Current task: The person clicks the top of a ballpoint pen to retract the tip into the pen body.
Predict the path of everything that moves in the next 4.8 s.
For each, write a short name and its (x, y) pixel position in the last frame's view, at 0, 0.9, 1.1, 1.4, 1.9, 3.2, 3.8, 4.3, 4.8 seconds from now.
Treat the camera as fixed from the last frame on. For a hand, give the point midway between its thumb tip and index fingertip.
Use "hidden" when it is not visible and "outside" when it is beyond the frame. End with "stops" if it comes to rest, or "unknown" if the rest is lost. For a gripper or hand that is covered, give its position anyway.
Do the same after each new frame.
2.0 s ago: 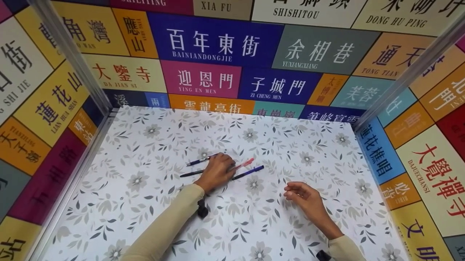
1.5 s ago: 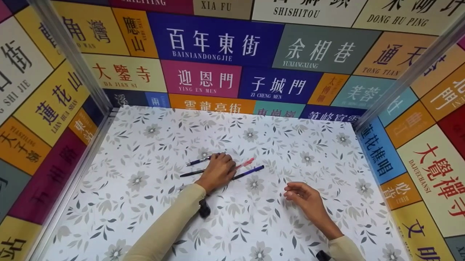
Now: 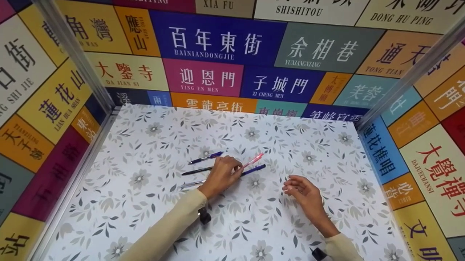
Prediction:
pink ballpoint pen: (246, 165) (251, 171) (254, 172) (256, 173) (259, 175) (263, 179) (263, 180) (262, 181) (262, 184)
left hand: (247, 166) (252, 173) (253, 174) (255, 176) (258, 178) (262, 182) (265, 185) (266, 186) (266, 189)
right hand: (292, 179) (286, 175) (284, 174) (283, 174) (280, 172) (279, 166) (277, 167) (274, 168) (272, 170)

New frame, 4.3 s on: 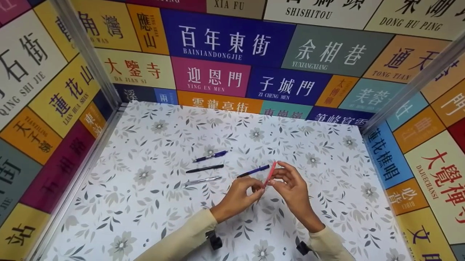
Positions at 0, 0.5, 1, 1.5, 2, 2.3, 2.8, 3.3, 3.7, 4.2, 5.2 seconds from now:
pink ballpoint pen: (267, 181) (266, 184) (268, 185) (269, 187) (270, 188) (269, 190) (269, 191) (270, 188) (268, 187) (259, 185) (240, 184)
left hand: (270, 186) (271, 189) (273, 191) (274, 192) (274, 194) (274, 195) (273, 196) (274, 195) (271, 193) (261, 188) (242, 187)
right hand: (279, 168) (276, 170) (277, 171) (276, 172) (274, 174) (274, 175) (274, 177) (275, 174) (278, 174) (284, 175) (290, 179)

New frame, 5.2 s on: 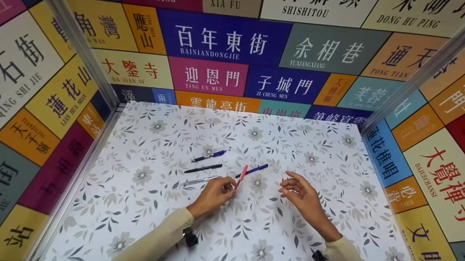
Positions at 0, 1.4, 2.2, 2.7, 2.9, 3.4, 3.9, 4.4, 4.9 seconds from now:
pink ballpoint pen: (238, 183) (229, 187) (230, 189) (229, 190) (234, 187) (234, 187) (234, 187) hidden hidden
left hand: (241, 186) (230, 188) (228, 188) (229, 188) (229, 185) (236, 179) (244, 174) (249, 173) (253, 171)
right hand: (288, 178) (287, 180) (289, 182) (289, 181) (290, 182) (294, 184) (297, 183) (302, 182) (304, 183)

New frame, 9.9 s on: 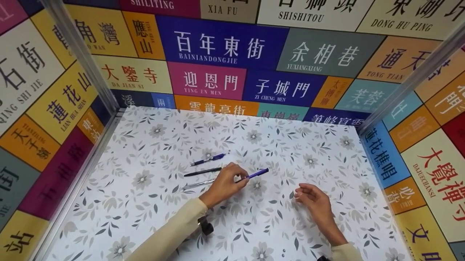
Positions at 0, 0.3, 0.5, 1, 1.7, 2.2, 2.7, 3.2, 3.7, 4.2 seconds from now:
purple and black ballpoint pen: (250, 176) (252, 178) (254, 179) (258, 182) (261, 184) stops
left hand: (253, 175) (256, 177) (257, 178) (260, 180) (264, 183) stops
right hand: (302, 186) (300, 185) (298, 183) (293, 182) (287, 179) (284, 176) (280, 175) (278, 174) (277, 172) (275, 170)

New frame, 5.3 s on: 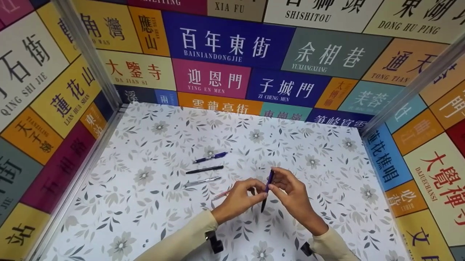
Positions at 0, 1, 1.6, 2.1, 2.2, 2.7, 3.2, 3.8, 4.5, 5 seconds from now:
purple and black ballpoint pen: (267, 189) (267, 191) (268, 191) (268, 192) (268, 191) (268, 192) (268, 191) (266, 189) (259, 187) (250, 182)
left hand: (272, 189) (273, 192) (273, 191) (274, 192) (274, 192) (273, 192) (273, 192) (271, 189) (264, 185) (253, 181)
right hand: (274, 175) (272, 177) (273, 177) (274, 177) (274, 177) (274, 178) (274, 177) (279, 176) (284, 177) (286, 180)

